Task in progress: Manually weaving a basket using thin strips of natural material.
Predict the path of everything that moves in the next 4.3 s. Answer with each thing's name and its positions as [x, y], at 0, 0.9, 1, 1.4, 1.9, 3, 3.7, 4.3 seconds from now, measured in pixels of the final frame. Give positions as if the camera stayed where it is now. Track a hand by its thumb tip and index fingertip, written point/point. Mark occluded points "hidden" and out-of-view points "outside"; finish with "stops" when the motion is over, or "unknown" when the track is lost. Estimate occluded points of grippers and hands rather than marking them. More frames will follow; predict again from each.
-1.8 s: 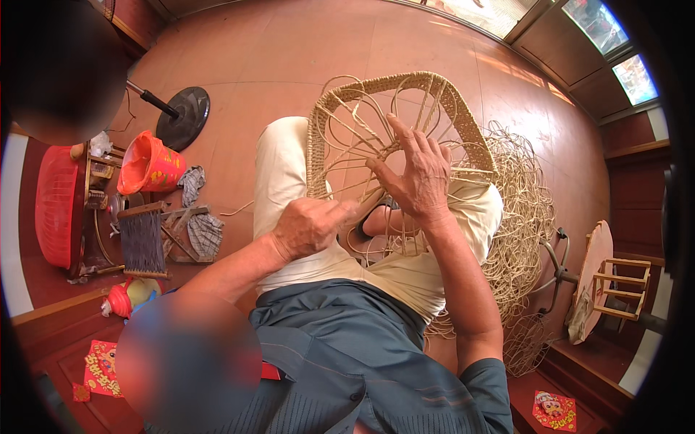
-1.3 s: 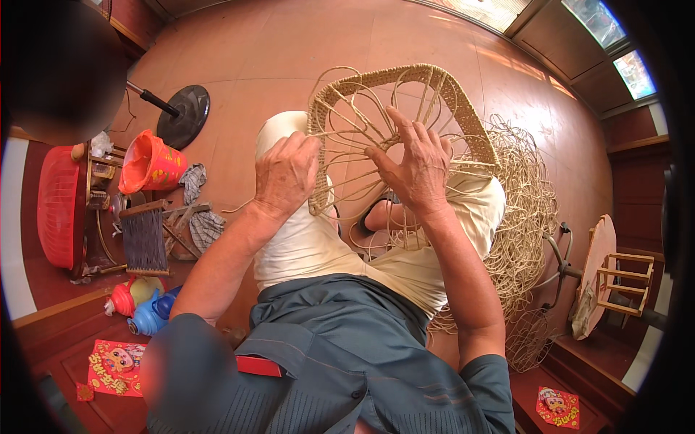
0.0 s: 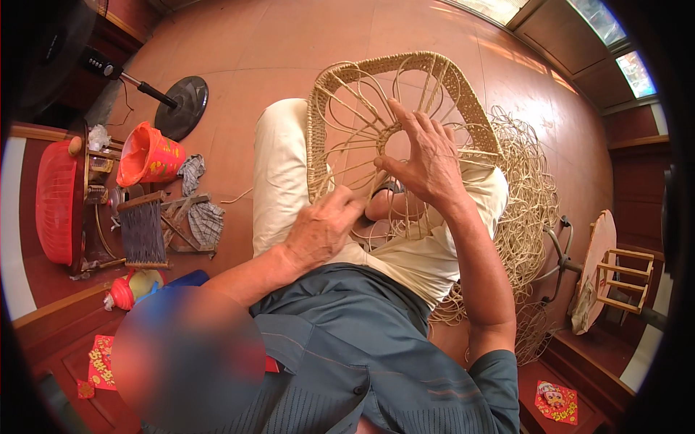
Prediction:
partly woven basket frame: [400, 143] [398, 144] [399, 144] [397, 145] [399, 143] [414, 113] [459, 91] [487, 98]
long thin weaving strand: [363, 184] [347, 168] [346, 168] [385, 195] [398, 210] [361, 172] [263, 91] [329, 109]
left hand: [351, 215]/[360, 206] [341, 197]/[338, 191] [341, 197]/[337, 193] [389, 226]/[382, 224] [396, 237]/[386, 237] [351, 207]/[347, 196] [164, 150]/[156, 143] [245, 145]/[243, 128]
right hand: [383, 159]/[396, 100] [383, 158]/[393, 101] [382, 159]/[390, 103] [386, 158]/[389, 114] [393, 130]/[388, 113] [376, 99]/[382, 80] [460, 52]/[483, 33] [492, 72]/[501, 47]

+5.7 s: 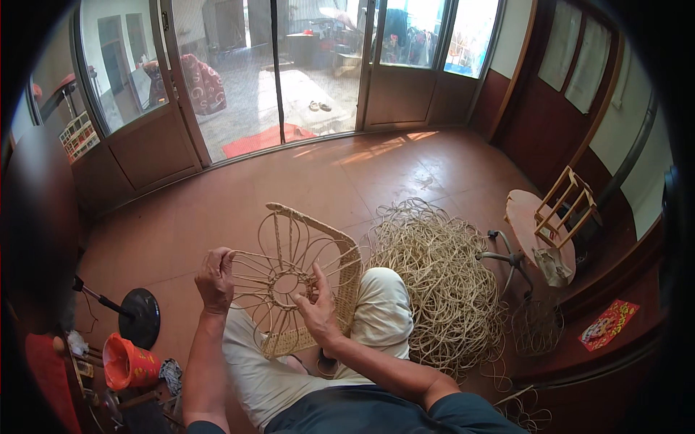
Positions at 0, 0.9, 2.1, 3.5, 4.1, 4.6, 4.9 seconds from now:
long thin weaving strand: [248, 260] [257, 302] [254, 301] [255, 273] [228, 302] [213, 276] [210, 267]
left hand: [231, 251]/[229, 251] [252, 309]/[250, 311] [249, 306]/[247, 310] [244, 277]/[243, 270] [265, 326]/[266, 318] [232, 282]/[231, 278] [233, 288]/[237, 282]
right hand: [300, 291]/[319, 260] [316, 280]/[313, 254] [303, 272]/[285, 263] [304, 279]/[278, 269] [277, 283]/[273, 258] [275, 282]/[272, 248] [277, 282]/[275, 246]

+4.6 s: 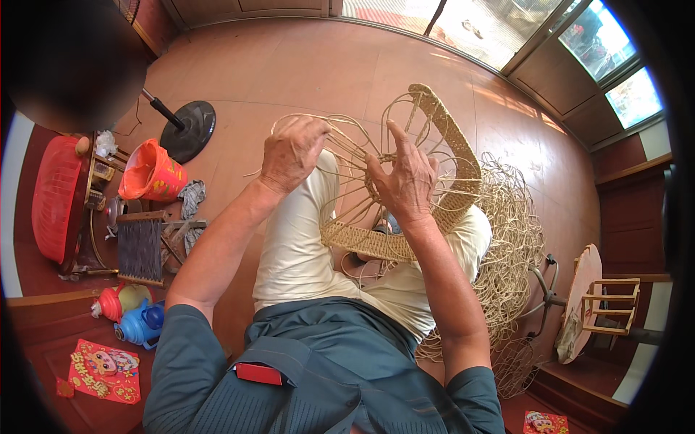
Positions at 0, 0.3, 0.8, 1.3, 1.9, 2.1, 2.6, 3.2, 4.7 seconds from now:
long thin weaving strand: [304, 116] [306, 105] [304, 100] [307, 96] [334, 104] [317, 150] [325, 160] [327, 161] [242, 255]
left hand: [323, 133]/[324, 128] [320, 140]/[328, 137] [330, 140]/[328, 135] [330, 142]/[331, 138] [328, 154]/[335, 145] [344, 212]/[352, 207] [325, 187]/[335, 178] [330, 179]/[331, 170] [201, 285]/[204, 286]
right hand: [370, 160]/[391, 123] [372, 161]/[395, 124] [371, 159]/[395, 123] [372, 161]/[394, 125] [372, 158]/[394, 124] [373, 161]/[395, 126] [365, 175]/[395, 125] [366, 172]/[396, 126] [397, 163]/[392, 131]

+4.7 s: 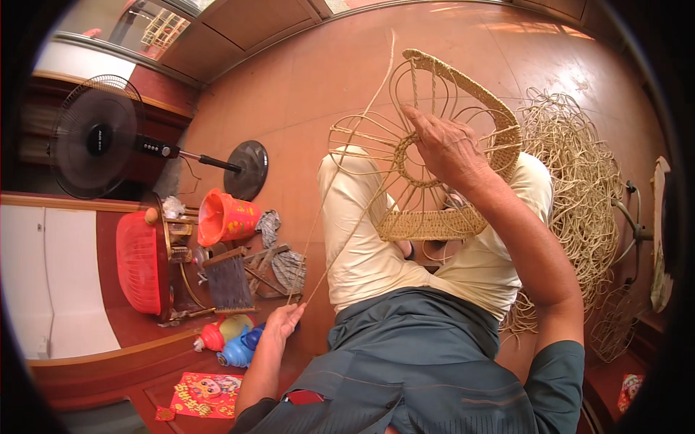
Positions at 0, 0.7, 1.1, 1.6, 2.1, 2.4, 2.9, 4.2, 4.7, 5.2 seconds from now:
partly woven basket frame: [424, 155] [425, 153] [424, 153] [421, 153] [429, 155] [429, 148] [433, 144] [423, 176] stops
long thin weaving strand: [326, 266] [333, 173] [329, 181] [303, 272] [382, 196] [386, 196] [390, 191] [378, 137] [378, 135] [377, 128]
left hand: [292, 302]/[296, 302] [324, 184]/[315, 183] [321, 194]/[313, 200] [277, 271]/[273, 272] [387, 218]/[377, 217] [432, 215]/[427, 218] [400, 218]/[396, 220] [351, 127]/[352, 135] [349, 125]/[352, 133] [351, 116]/[350, 124]
right hand: [427, 136]/[408, 107] [424, 135]/[411, 113] [423, 132]/[410, 112] [416, 132]/[406, 118] [423, 136]/[412, 116] [420, 132]/[411, 109] [426, 130]/[420, 105] [432, 189]/[438, 171] [445, 223]/[453, 198] [440, 180]/[439, 143]

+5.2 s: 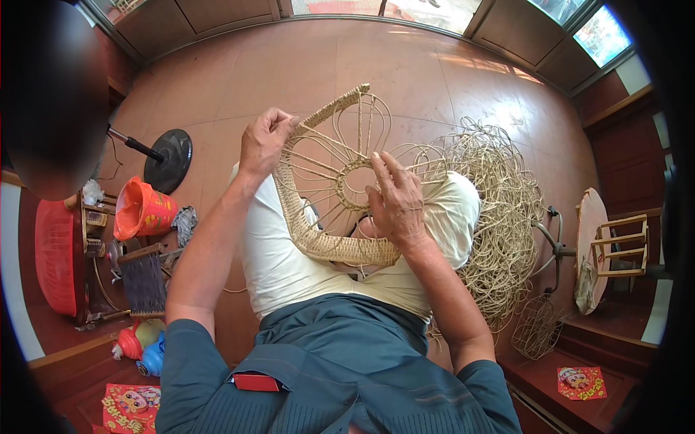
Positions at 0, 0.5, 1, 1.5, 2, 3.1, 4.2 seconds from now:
long thin weaving strand: [317, 132] [372, 98] [336, 91] [369, 112] [372, 108] [339, 131] [328, 181]
left hand: [295, 116]/[290, 124] [379, 63]/[366, 59] [373, 134]/[373, 94] [373, 138]/[371, 89] [376, 123]/[367, 78] [321, 92]/[313, 83] [320, 192]/[312, 173]
right hand: [371, 190]/[376, 154] [358, 192]/[375, 151] [360, 186]/[372, 156] [364, 186]/[375, 157] [367, 185]/[375, 159] [368, 183]/[357, 153] [354, 174]/[356, 160]

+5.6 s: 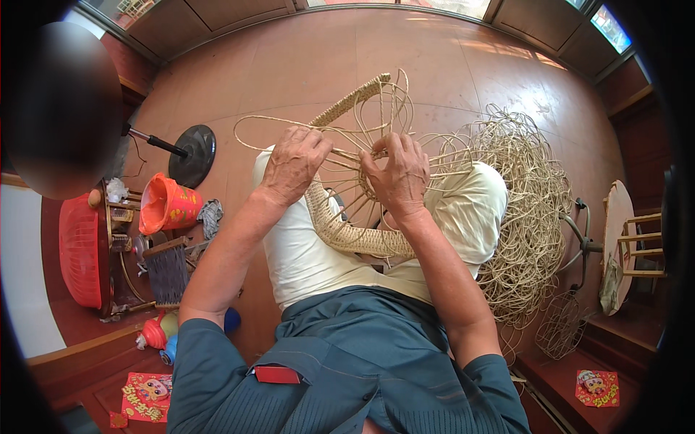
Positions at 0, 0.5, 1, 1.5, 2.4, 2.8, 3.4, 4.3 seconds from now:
long thin weaving strand: [271, 119] [288, 113] [287, 119] [299, 124] [324, 148] [326, 147] [325, 148] [362, 230]
left hand: [317, 152]/[326, 143] [317, 155]/[327, 150] [325, 157]/[336, 148] [328, 171]/[338, 159] [316, 183]/[320, 176] [324, 188]/[324, 182] [321, 189]/[325, 180] [340, 267]/[343, 261]

